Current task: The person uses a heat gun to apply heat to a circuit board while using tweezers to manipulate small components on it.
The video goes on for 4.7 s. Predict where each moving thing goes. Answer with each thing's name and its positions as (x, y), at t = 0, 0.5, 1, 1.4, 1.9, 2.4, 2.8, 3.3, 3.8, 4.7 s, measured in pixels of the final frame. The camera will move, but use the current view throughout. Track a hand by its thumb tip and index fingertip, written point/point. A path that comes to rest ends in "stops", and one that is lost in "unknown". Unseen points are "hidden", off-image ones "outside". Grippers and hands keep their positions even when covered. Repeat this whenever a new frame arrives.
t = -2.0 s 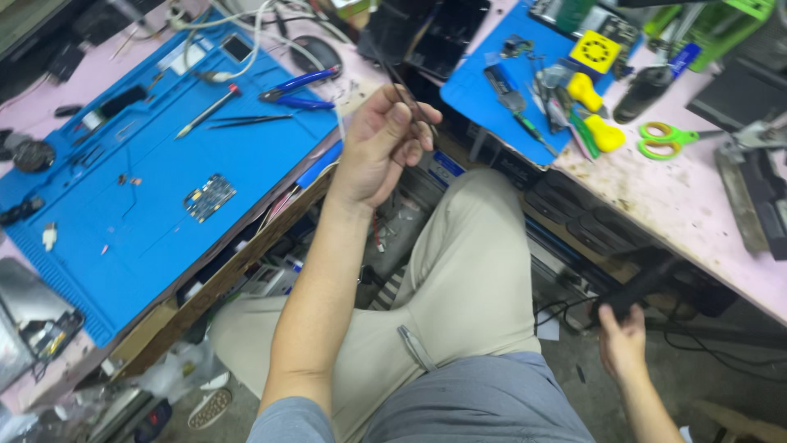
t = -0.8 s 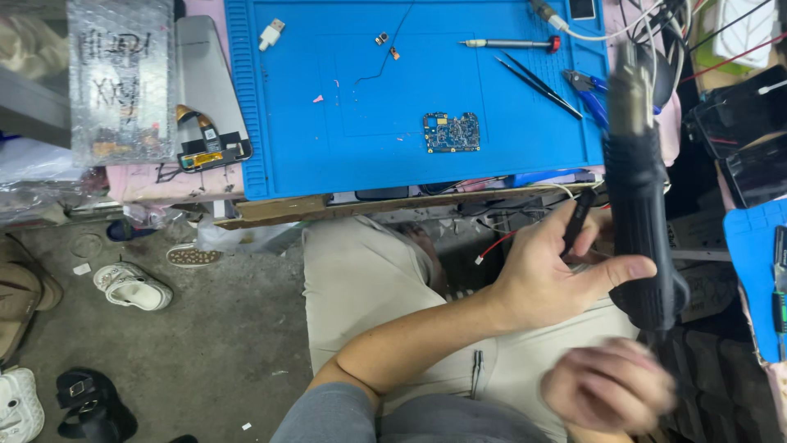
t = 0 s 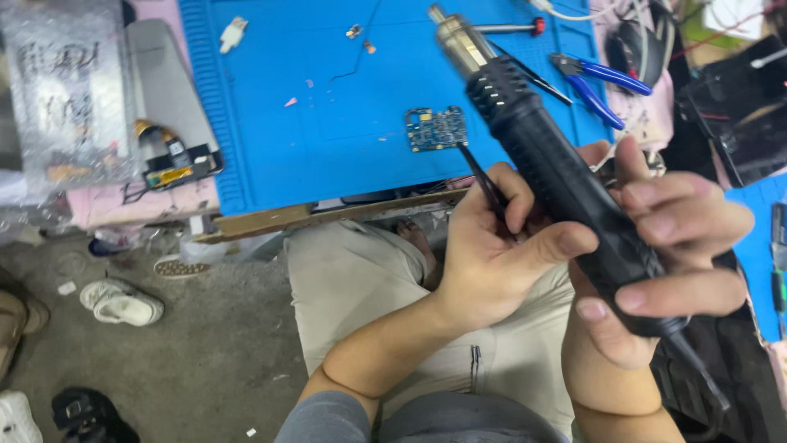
black heat gun with metal nozzle: (553, 172) (668, 129) (653, 129) (641, 130) (601, 136) (577, 129) (548, 130) (509, 118) (501, 119) (485, 115)
black tweezers with white lettering: (487, 188) (578, 234) (321, 121) (305, 147) (345, 169) (363, 176) (365, 182) (366, 180) (353, 183) (348, 174)
left hand: (580, 240)/(519, 228) (631, 275)/(554, 282) (325, 141)/(338, 136) (330, 151)/(321, 135) (364, 180)/(355, 162) (385, 180)/(375, 166) (381, 190)/(368, 181) (380, 186)/(365, 190) (372, 186)/(356, 181) (364, 178)/(352, 173)
right hand: (616, 291)/(725, 203) (762, 318)/(747, 177) unknown

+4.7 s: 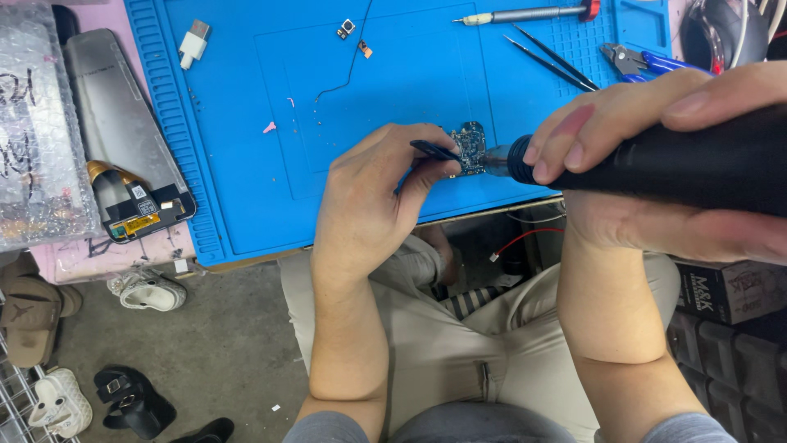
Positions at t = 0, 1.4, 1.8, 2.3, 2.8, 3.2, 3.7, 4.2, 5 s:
black heat gun with metal nozzle: (664, 160) (615, 105) (605, 91) (589, 81) (575, 83) (574, 89) (577, 84) (569, 84) (569, 91)
black tweezers with white lettering: (438, 151) (378, 126) (335, 161) (350, 145) (372, 152) (384, 151) stops
left hand: (455, 164)/(444, 152) (391, 142)/(390, 116) (331, 170)/(325, 128) (355, 154)/(346, 126) (385, 164)/(368, 135) (391, 159)/(380, 138) stops
right hand: outside/(677, 117) (748, 186)/(623, 61) (752, 158)/(620, 46) (738, 138)/(606, 31) (700, 161)/(575, 37) (715, 167)/(577, 33) (719, 150)/(597, 22) (706, 155)/(583, 22) (704, 162)/(586, 33)

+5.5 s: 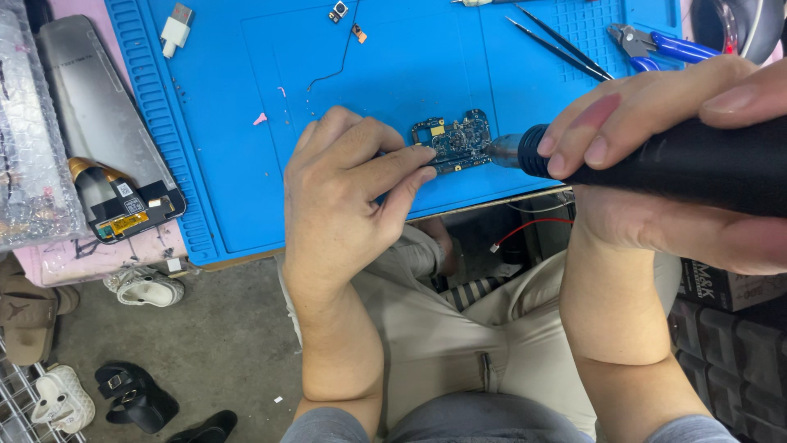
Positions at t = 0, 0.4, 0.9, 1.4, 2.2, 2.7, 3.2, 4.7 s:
right hand: outside/(710, 98) outside/(729, 89) outside/(726, 94) outside/(713, 101) outside/(707, 96) outside/(702, 99) outside/(709, 97) outside/(714, 95)

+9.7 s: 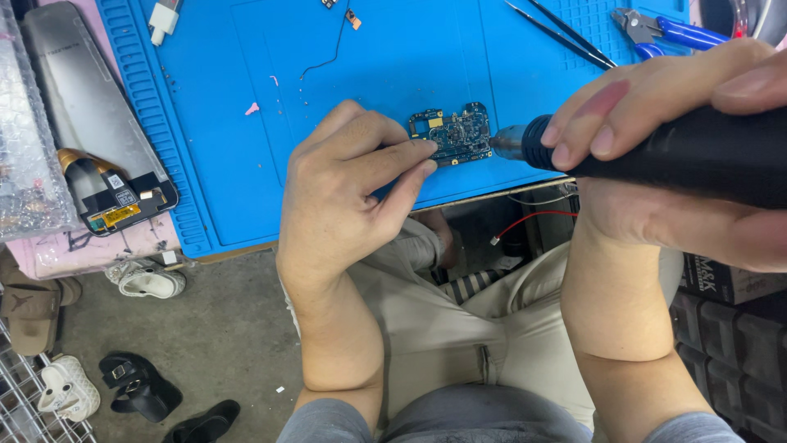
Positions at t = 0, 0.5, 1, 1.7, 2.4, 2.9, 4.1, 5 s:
right hand: outside/(713, 79) outside/(716, 74) outside/(718, 80) outside/(715, 86) outside/(713, 88) outside/(711, 82) outside/(722, 80) (763, 166)/(714, 102)

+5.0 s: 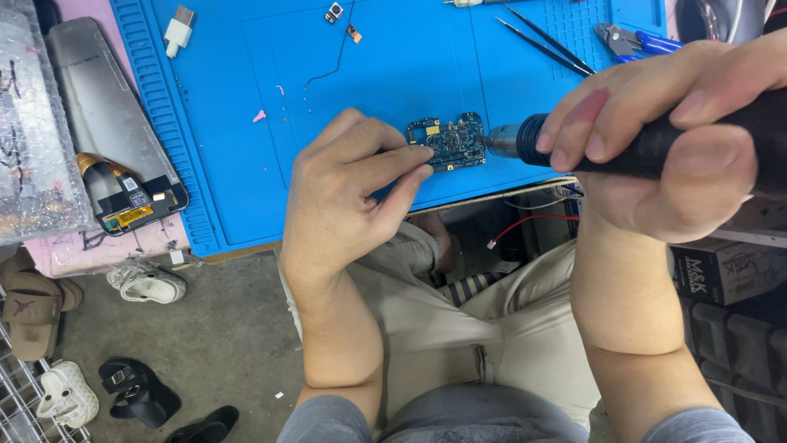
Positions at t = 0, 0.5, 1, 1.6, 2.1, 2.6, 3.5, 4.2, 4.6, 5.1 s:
right hand: (730, 168)/(686, 110) (703, 119)/(686, 104) (699, 123)/(687, 104) (705, 128)/(687, 105) (697, 123)/(682, 108) (692, 126)/(676, 112) (691, 128)/(676, 111) (694, 134)/(675, 116) (689, 133)/(677, 109) (687, 131)/(672, 111)

